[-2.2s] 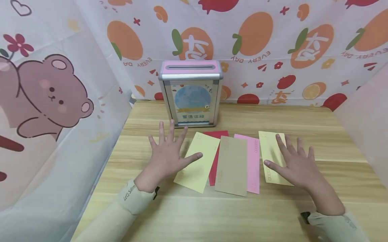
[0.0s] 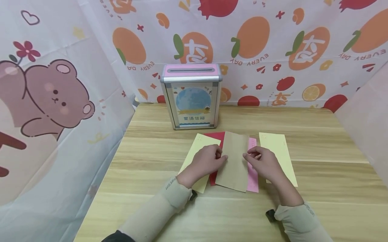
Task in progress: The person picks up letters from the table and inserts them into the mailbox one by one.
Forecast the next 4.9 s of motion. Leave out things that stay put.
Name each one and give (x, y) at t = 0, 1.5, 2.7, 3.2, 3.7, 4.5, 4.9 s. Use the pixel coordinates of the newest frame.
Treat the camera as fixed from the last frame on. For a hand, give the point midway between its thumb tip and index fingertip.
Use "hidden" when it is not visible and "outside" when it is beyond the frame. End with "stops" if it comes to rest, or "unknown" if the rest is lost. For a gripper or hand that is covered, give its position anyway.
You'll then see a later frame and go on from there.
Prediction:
brown envelope: (233, 161) (223, 92) (190, 17) (189, 19) (189, 43) hidden hidden
left hand: (213, 159) (192, 101) (159, 31) (158, 33) (160, 42) (163, 75) (179, 137)
right hand: (235, 156) (229, 93) (197, 20) (194, 20) (193, 28) (214, 64) (215, 137)

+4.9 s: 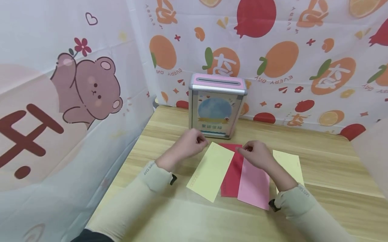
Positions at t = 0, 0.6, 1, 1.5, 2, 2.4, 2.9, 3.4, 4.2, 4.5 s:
pale yellow envelope: (211, 171) (211, 173) (212, 173) (212, 171) (214, 168) (224, 152) (239, 96) (242, 53) (231, 51) (228, 67)
left hand: (197, 145) (194, 167) (192, 165) (193, 165) (193, 162) (199, 146) (207, 95) (204, 56) (200, 52) (200, 57)
right hand: (230, 151) (218, 168) (219, 166) (219, 160) (221, 155) (230, 144) (248, 96) (255, 51) (242, 49) (241, 50)

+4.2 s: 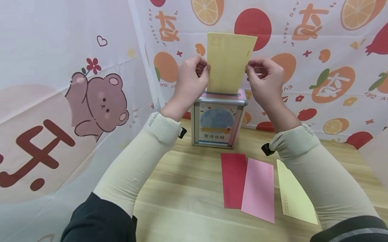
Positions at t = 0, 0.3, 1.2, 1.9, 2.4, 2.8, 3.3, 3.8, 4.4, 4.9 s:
pale yellow envelope: (228, 65) (226, 79) hidden hidden hidden hidden hidden hidden hidden hidden
pink envelope: (259, 189) (259, 189) (259, 189) (260, 187) (260, 187) (261, 187) (261, 187) (262, 187) (267, 178) (262, 155)
left hand: (199, 66) (199, 70) (211, 120) (235, 178) (239, 184) (240, 183) (241, 183) (240, 183) (248, 170) (238, 150)
right hand: (238, 62) (238, 63) (255, 106) (265, 179) (265, 186) (265, 188) (263, 189) (262, 187) (266, 180) (268, 154)

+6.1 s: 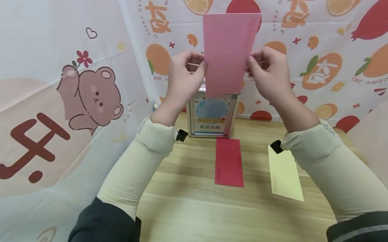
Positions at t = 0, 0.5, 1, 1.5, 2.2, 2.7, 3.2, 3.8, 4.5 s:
pink envelope: (227, 56) (217, 51) (218, 64) hidden hidden hidden hidden hidden hidden
red envelope: (229, 162) (229, 162) (229, 162) (229, 162) (229, 162) (230, 161) (229, 163) (231, 157) (236, 135)
left hand: (196, 61) (188, 54) (191, 58) (193, 77) (209, 160) (213, 161) (208, 159) (209, 155) (211, 135)
right hand: (236, 59) (223, 54) (229, 55) (240, 76) (235, 156) (231, 158) (229, 158) (233, 157) (238, 138)

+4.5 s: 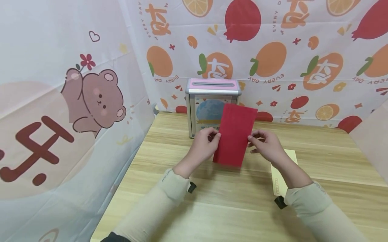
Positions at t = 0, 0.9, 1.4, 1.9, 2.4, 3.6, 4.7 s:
red envelope: (235, 135) (238, 69) (225, 54) (221, 60) (219, 77) hidden hidden
left hand: (211, 136) (205, 77) (195, 61) (196, 68) (199, 77) (229, 133) (260, 170)
right hand: (238, 138) (243, 75) (231, 57) (228, 62) (227, 66) (280, 131) (289, 169)

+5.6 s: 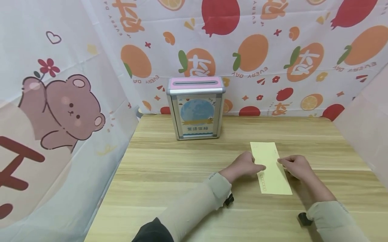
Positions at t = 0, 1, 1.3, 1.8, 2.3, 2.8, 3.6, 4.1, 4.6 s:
left hand: (250, 168) (249, 167) (251, 170) (249, 166) (249, 169) (248, 167) (243, 163) stops

